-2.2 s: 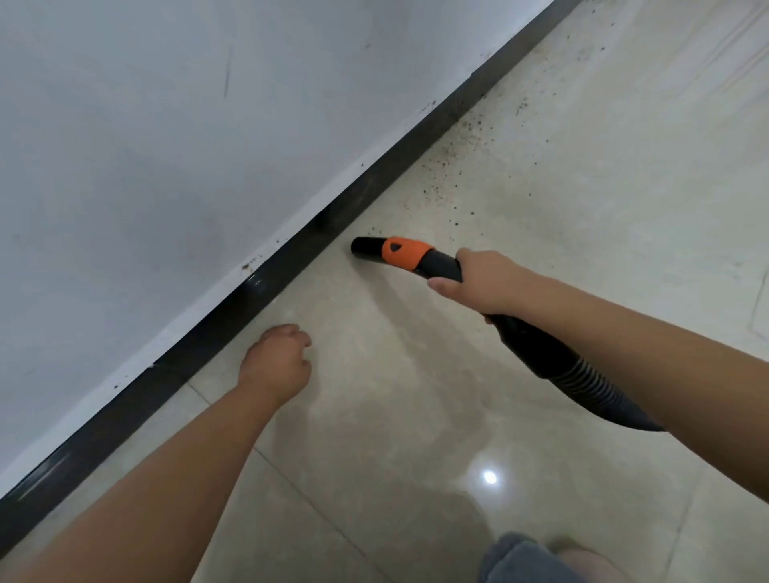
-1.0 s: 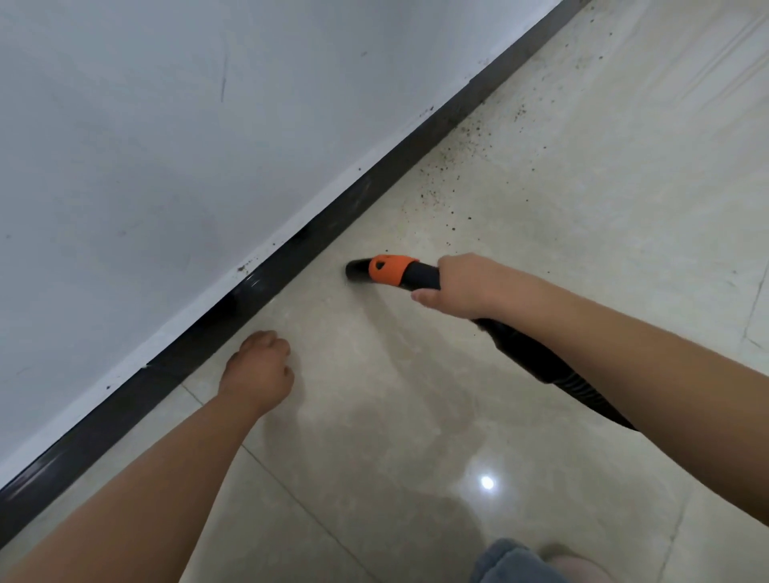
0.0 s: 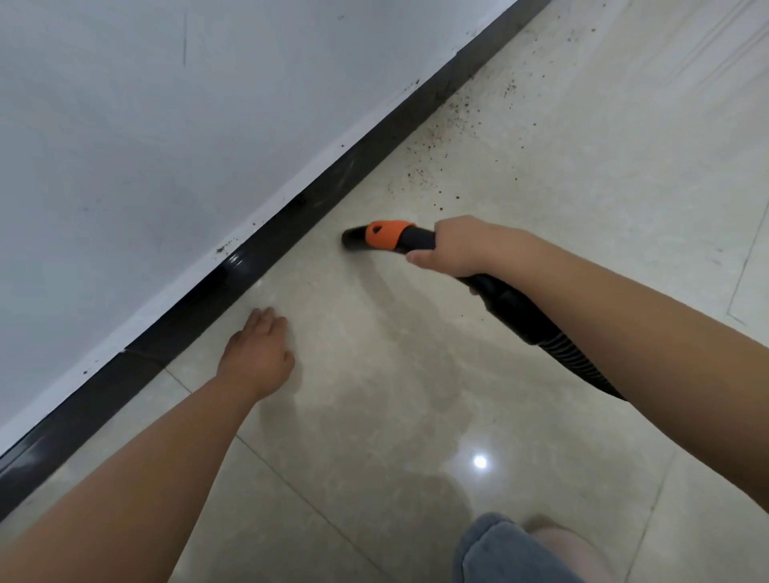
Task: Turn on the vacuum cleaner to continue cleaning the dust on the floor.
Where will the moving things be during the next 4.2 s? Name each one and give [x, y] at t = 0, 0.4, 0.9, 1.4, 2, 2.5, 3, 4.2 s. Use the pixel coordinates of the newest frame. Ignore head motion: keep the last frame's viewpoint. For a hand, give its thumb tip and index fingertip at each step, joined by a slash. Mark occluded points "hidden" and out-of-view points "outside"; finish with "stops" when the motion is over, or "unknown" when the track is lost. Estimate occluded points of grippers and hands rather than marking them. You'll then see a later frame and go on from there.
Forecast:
black vacuum hose with orange-collared handle: [513, 311] [484, 357] [533, 347] [577, 333] [608, 298] [595, 265] [561, 210] [544, 209]
left hand: [286, 341]/[281, 306] [262, 336]/[252, 303] [280, 330]/[271, 297] [302, 312]/[291, 275] [400, 241]/[386, 219] [384, 248]/[372, 227] [357, 253]/[358, 223] [350, 242]/[364, 234]
right hand: [408, 251]/[436, 251] [362, 306]/[389, 294] [414, 294]/[446, 292] [462, 270]/[491, 265] [530, 218]/[545, 223] [511, 192]/[528, 198] [473, 148]/[496, 158] [461, 139]/[485, 148]

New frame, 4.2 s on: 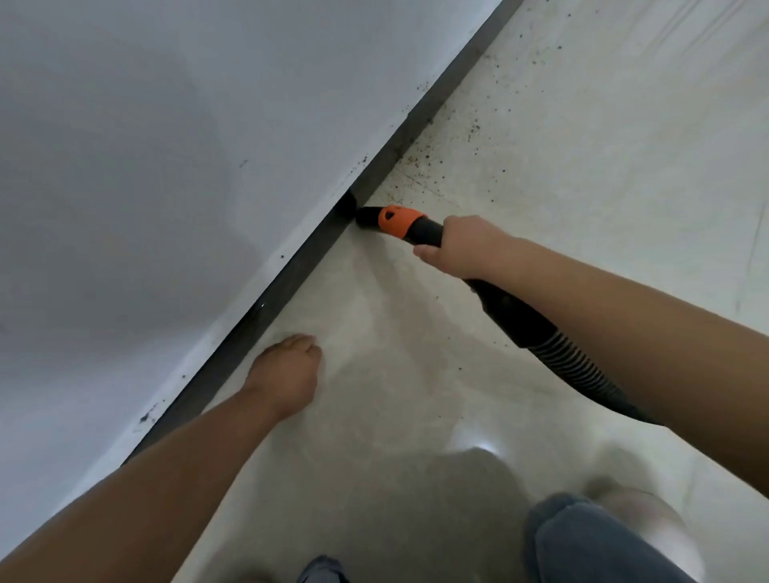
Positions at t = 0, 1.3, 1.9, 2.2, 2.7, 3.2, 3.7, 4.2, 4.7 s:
black vacuum hose with orange-collared handle: [513, 315] [527, 289] [527, 221] [541, 187] [555, 205] [540, 273] [547, 195] [557, 182] [587, 276]
left hand: [304, 359]/[321, 337] [326, 322]/[307, 297] [350, 293]/[333, 265] [358, 269]/[342, 252] [352, 276]/[343, 253] [346, 273]/[338, 244] [352, 304]/[337, 281] [345, 314]/[328, 279] [344, 319]/[333, 287]
right hand: [412, 243]/[441, 240] [432, 231]/[458, 230] [471, 152]/[490, 161] [487, 120]/[508, 133] [470, 153]/[497, 165] [438, 219]/[465, 222] [492, 134]/[508, 138] [496, 129]/[518, 136] [473, 234]/[500, 234]

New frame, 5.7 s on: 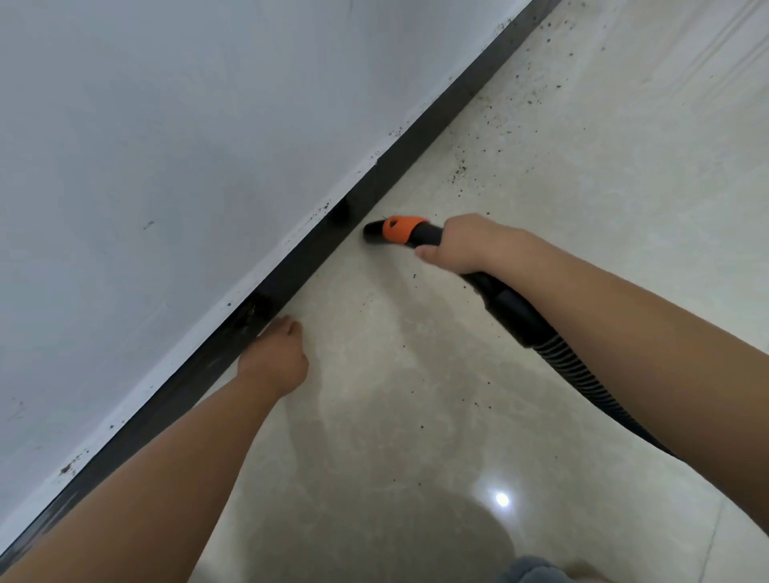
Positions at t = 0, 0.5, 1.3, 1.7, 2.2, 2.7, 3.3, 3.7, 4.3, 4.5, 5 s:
black vacuum hose with orange-collared handle: [513, 313] [515, 336] [511, 339] [569, 406] [546, 388] [648, 442] [718, 570] outside [662, 416] [584, 363] [654, 356]
left hand: [296, 346]/[292, 318] [303, 353]/[290, 318] [282, 358]/[273, 324] [312, 351]/[301, 318] [312, 352]/[305, 318] [335, 351]/[329, 316] [386, 368]/[386, 331] [383, 368]/[383, 333] [380, 344]/[374, 308] [371, 329]/[361, 293] [370, 300]/[358, 271]
right hand: [415, 247]/[442, 249] [404, 271]/[433, 273] [422, 259]/[448, 258] [428, 335]/[460, 327] [422, 320]/[448, 316] [488, 378]/[526, 375] [530, 482]/[559, 462] [621, 437]/[672, 441] [532, 334]/[564, 337] [479, 288]/[510, 289] [528, 292]/[562, 300]

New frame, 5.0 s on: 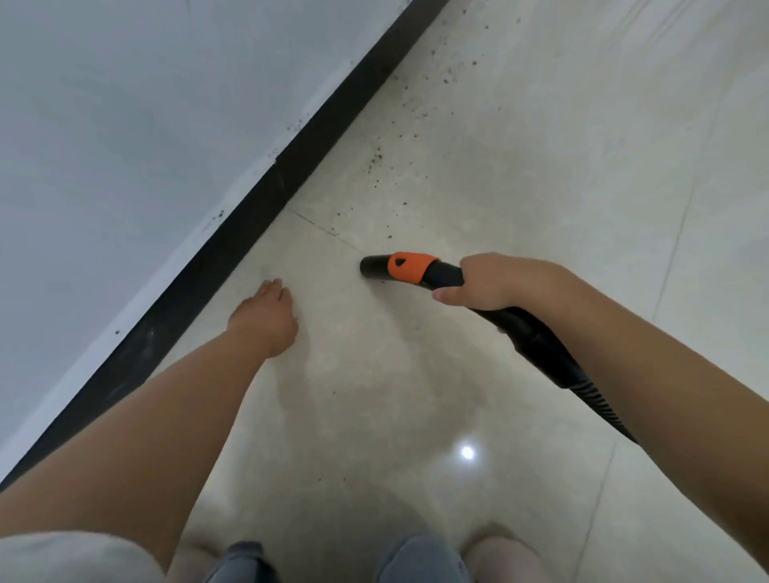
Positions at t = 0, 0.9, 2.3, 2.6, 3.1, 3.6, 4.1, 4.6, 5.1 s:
black vacuum hose with orange-collared handle: [541, 349] [513, 333] [526, 234] [536, 246] [512, 209] [499, 192] [472, 192] [461, 255] [467, 208]
left hand: [289, 307]/[277, 277] [299, 283]/[290, 254] [290, 254]/[287, 233] [315, 260]/[308, 235] [323, 269]/[312, 239] [320, 268]/[313, 238] [312, 263]/[300, 235] [280, 276]/[281, 267] [275, 290]/[274, 288]
right hand: [432, 294]/[464, 299] [408, 262]/[434, 266] [423, 188]/[452, 191] [430, 201]/[465, 201] [423, 159]/[456, 163] [422, 137]/[448, 143] [417, 123]/[439, 135] [368, 203]/[391, 206] [409, 140]/[431, 146]

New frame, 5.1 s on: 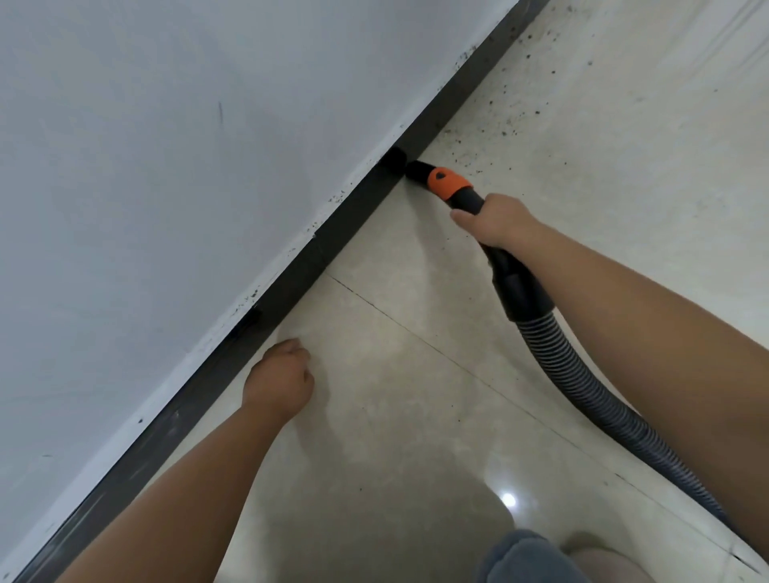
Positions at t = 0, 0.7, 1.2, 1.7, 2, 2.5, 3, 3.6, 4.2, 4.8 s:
black vacuum hose with orange-collared handle: [517, 286] [527, 337] [498, 432] [546, 305] [560, 284] [649, 350] [630, 304] [700, 327] [679, 233] [677, 212]
left hand: [299, 365]/[300, 358] [305, 348]/[299, 347] [287, 367]/[280, 358] [292, 362]/[284, 362] [317, 349]/[310, 346] [367, 302]/[360, 275] [387, 288]/[368, 270] [399, 268]/[391, 276] [440, 224]/[425, 228] [411, 223]/[397, 216]
right hand: [451, 210]/[477, 213] [438, 251]/[462, 258] [359, 350]/[394, 337] [431, 223]/[468, 234] [481, 196]/[505, 212] [520, 267]/[558, 276] [515, 232]/[549, 240] [548, 267]/[585, 275] [571, 180]/[591, 187] [569, 161]/[609, 165]

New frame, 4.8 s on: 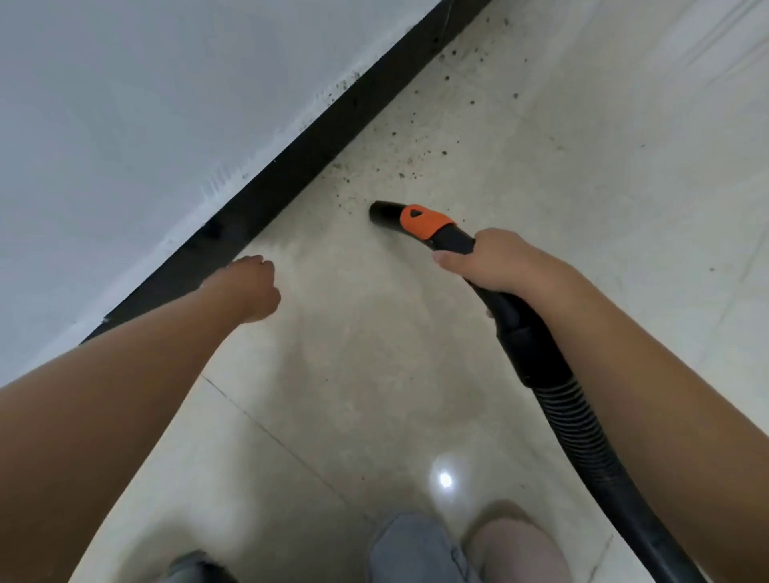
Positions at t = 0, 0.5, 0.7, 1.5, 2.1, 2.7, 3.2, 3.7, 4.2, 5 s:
black vacuum hose with orange-collared handle: [527, 343] [515, 396] [476, 361] [463, 357] [445, 350] [447, 306] [443, 282] [487, 258] [449, 290] [537, 257]
left hand: [268, 285]/[261, 268] [282, 304]/[259, 263] [282, 315]/[253, 274] [284, 309]/[257, 269] [240, 321]/[211, 281] [236, 324]/[211, 282] [272, 293]/[250, 255] [298, 267]/[276, 228] [299, 295]/[281, 263] [327, 298]/[310, 279]
right hand: [430, 255]/[469, 270] [383, 314]/[421, 312] [356, 280]/[389, 282] [338, 279]/[377, 290] [321, 283]/[358, 289] [329, 235]/[369, 233] [372, 195]/[403, 201] [421, 171]/[449, 183] [360, 208]/[382, 210] [457, 176]/[483, 181]

